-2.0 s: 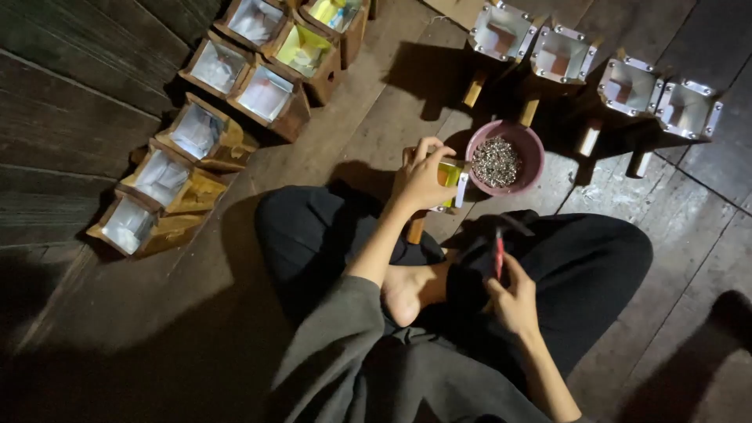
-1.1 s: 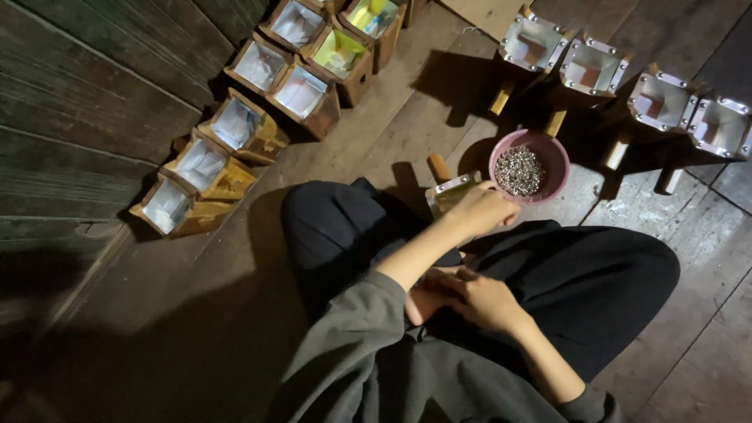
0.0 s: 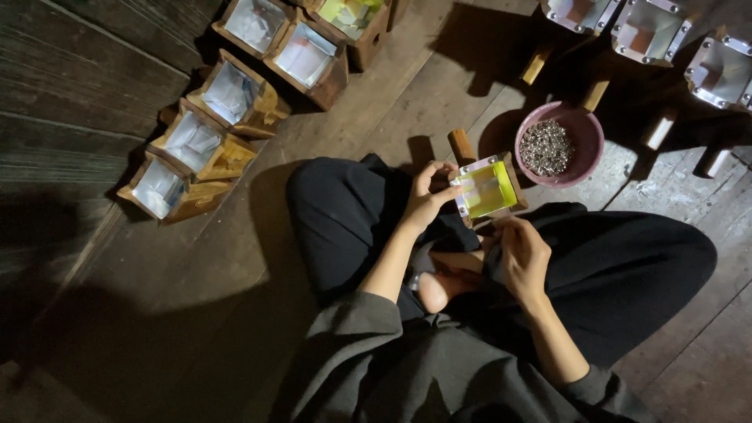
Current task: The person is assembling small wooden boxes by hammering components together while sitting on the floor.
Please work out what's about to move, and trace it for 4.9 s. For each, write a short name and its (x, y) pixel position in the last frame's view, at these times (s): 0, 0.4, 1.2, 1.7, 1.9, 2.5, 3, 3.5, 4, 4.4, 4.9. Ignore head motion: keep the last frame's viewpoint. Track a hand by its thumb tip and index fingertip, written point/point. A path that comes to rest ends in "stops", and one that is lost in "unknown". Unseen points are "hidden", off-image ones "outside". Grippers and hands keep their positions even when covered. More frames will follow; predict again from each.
claw hammer with red and black handle: (442, 270) (442, 270) (442, 270) (442, 270) (442, 270) (444, 272) (455, 288) (530, 243) (524, 248) (499, 263) (453, 266)
left hand: (467, 187)/(458, 168) (473, 225)/(462, 201) (419, 183)/(422, 183) (441, 178)/(441, 180) (447, 177)/(447, 177) (449, 178)/(448, 173) (449, 185)/(449, 179) (454, 187)/(454, 185) (456, 187)/(457, 185) (454, 186)/(456, 183) (462, 193)/(455, 163)
right hand: (510, 227)/(498, 220) (506, 234)/(504, 229) (457, 208)/(466, 191) (459, 193)/(457, 192) (456, 192)/(460, 191) (461, 294)/(459, 264) (462, 317)/(451, 286) (520, 271)/(531, 254) (508, 275)/(522, 235) (507, 298)/(489, 261) (460, 285)/(457, 259)

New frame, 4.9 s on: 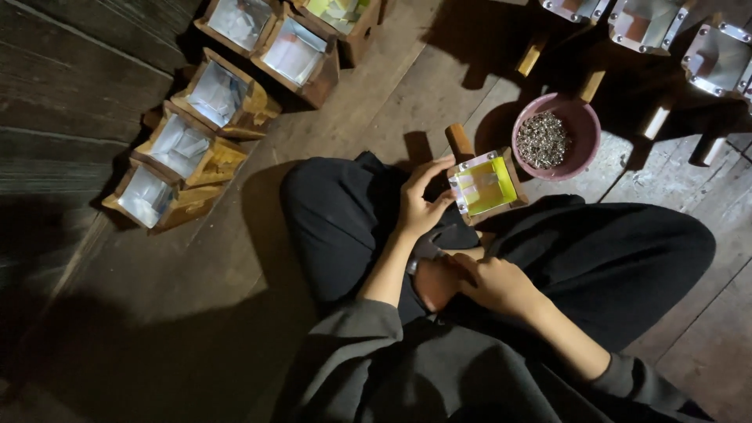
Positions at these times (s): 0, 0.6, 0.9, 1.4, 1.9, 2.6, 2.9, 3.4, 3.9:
claw hammer with red and black handle: (452, 262) (450, 264) (450, 264) (450, 264) (450, 264) (450, 264) (459, 264) (492, 276) (503, 209)
left hand: (461, 191)/(453, 160) (461, 183)/(459, 174) (457, 174)/(453, 177) (407, 173)/(424, 181) (450, 197)/(433, 182) (453, 194)/(433, 181) (468, 199)/(432, 183) (478, 226)/(434, 190) (479, 222)/(439, 187)
right hand: (460, 283)/(457, 256) (551, 153)/(551, 140) (536, 147)/(538, 140) (559, 142)/(558, 143) (450, 180)/(454, 179) (446, 181)/(454, 185) (460, 280)/(470, 266) (492, 314)/(499, 300) (497, 244)/(503, 214)

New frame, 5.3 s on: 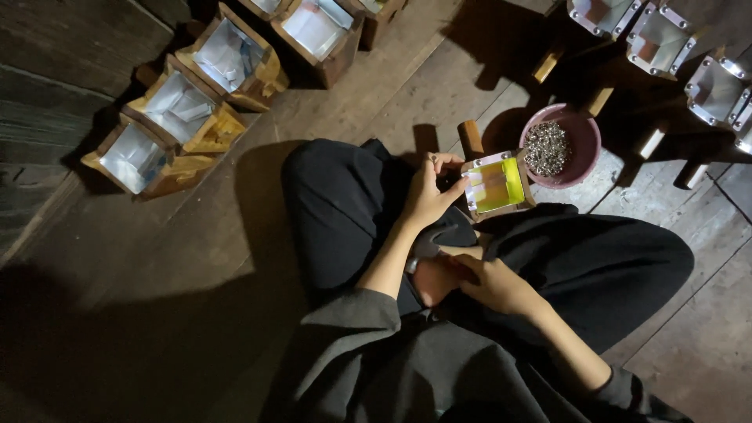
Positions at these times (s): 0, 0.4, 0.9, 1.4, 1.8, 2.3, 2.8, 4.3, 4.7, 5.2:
wooden box with yellow lining: (496, 184) (495, 186) (491, 187) (503, 185) (507, 185) (512, 187) (504, 188) (512, 176) (506, 171) (502, 170)
thin metal strip: hidden hidden hidden (508, 213) (503, 219) (504, 217) (500, 217) (518, 196) stops
left hand: (472, 179)/(448, 171) (467, 177)/(445, 172) (466, 177)/(443, 175) (475, 206)/(461, 214) (494, 219)/(483, 225) (494, 220)/(485, 225) (497, 218)/(489, 220) (538, 171)/(538, 177) (537, 180)/(539, 178) (531, 183)/(536, 178)
right hand: (456, 280)/(450, 258) (475, 281)/(482, 258) (501, 190)/(504, 177) (538, 200)/(530, 200) (516, 207)/(516, 205) (516, 207)/(521, 206) (501, 213)/(521, 204) (511, 195)/(524, 174) stops

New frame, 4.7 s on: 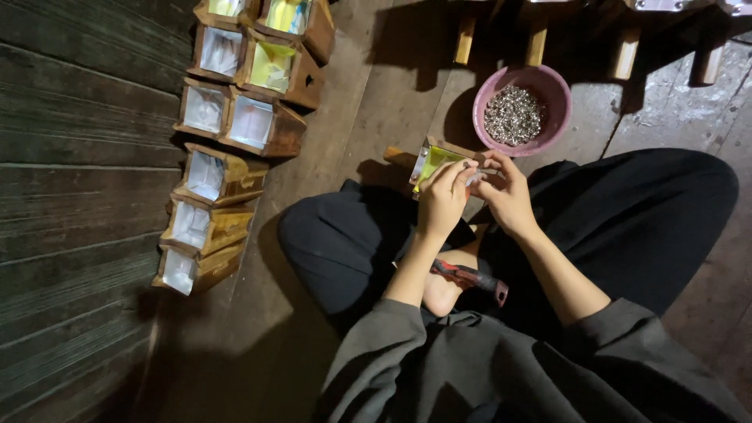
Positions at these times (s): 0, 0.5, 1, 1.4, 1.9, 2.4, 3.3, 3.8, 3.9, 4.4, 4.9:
wooden box with yellow lining: (442, 169) (440, 169) (440, 166) (440, 166) (440, 166) (440, 165) (447, 179) (453, 174) stops
claw hammer with red and black handle: (457, 274) (457, 274) (455, 273) (488, 275) (559, 209) (542, 204) (436, 282) (452, 283) stops
left hand: (474, 165)/(477, 162) (474, 169)/(477, 162) (478, 167)/(479, 159) (475, 167)/(478, 161) (473, 169)/(486, 165) (478, 171)/(482, 165) (432, 174)/(432, 145) (469, 173)/(453, 145) (471, 172)/(454, 144) (457, 176)/(454, 149) (472, 175)/(454, 148)
right hand: (474, 182)/(481, 155) (472, 181)/(479, 157) (456, 303)/(455, 272) (496, 310)/(492, 292) (546, 243)/(561, 203) (528, 239)/(538, 205) (451, 305)/(434, 283) (475, 247)/(471, 231) (485, 202)/(493, 169) (510, 169)/(519, 156) (543, 119)/(548, 106)

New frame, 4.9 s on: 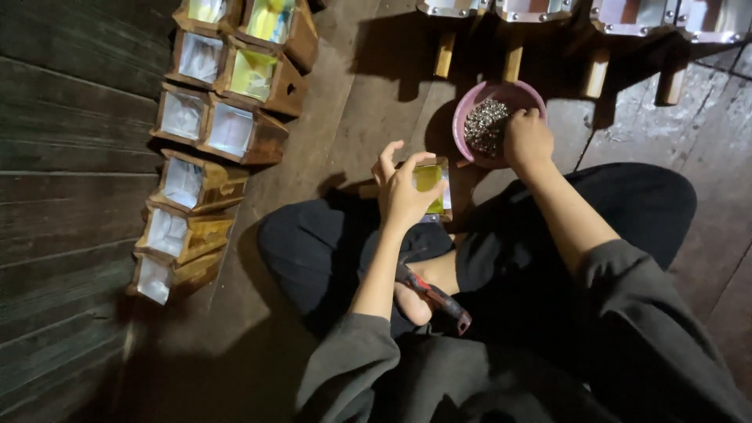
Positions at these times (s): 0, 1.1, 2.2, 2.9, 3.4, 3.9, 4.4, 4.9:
wooden box with yellow lining: (430, 188) (430, 187) (432, 186) (432, 188) (432, 189) (435, 187) (427, 189) (405, 173)
claw hammer with red and black handle: (427, 290) (427, 290) (431, 288) (453, 209) (448, 221) (442, 230) (460, 300) (368, 348)
left hand: (446, 186)/(430, 159) (439, 187)/(429, 159) (444, 180)/(432, 162) (443, 187)/(429, 158) (446, 195)/(428, 160) (446, 196)/(429, 159) (415, 185)/(389, 168) (442, 165)/(443, 177)
right hand: (518, 131)/(523, 119) (438, 174)/(446, 180) (453, 327)/(439, 294) (484, 232)/(483, 190) (483, 237)/(481, 192) (485, 235)/(482, 205) (507, 312)/(505, 270) (448, 325)/(427, 311)

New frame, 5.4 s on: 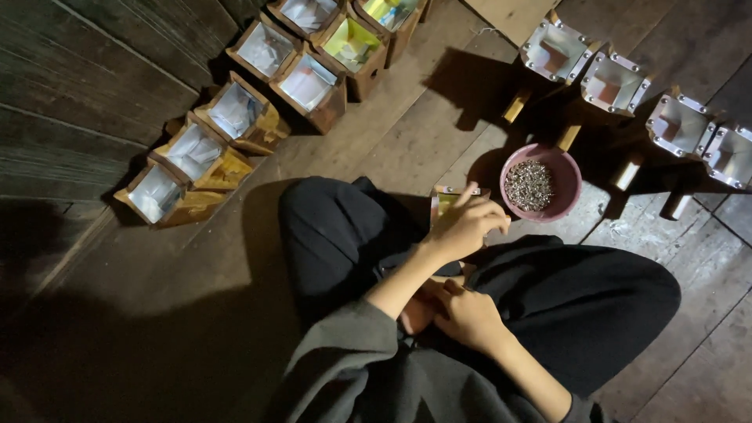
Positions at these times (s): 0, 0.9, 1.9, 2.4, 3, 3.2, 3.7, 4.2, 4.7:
claw hammer with red and black handle: (432, 298) (423, 309) (423, 309) (416, 289) (423, 293) (432, 284) (435, 214) (456, 219) (420, 284)
left hand: (490, 224)/(499, 232) (440, 204)/(415, 202) (480, 266)/(503, 250) (437, 196)/(440, 195) (435, 196)/(441, 200) (433, 198)/(440, 199) (431, 196)/(441, 198) (431, 199)/(442, 201) (420, 193)/(423, 172)
right hand: (437, 319)/(438, 295) (466, 302)/(474, 302) (500, 277)/(512, 286) (434, 319)/(443, 300) (434, 324)/(425, 309) (456, 331)/(450, 304) (469, 258)/(475, 223) (479, 266)/(490, 231) (438, 314)/(424, 292)

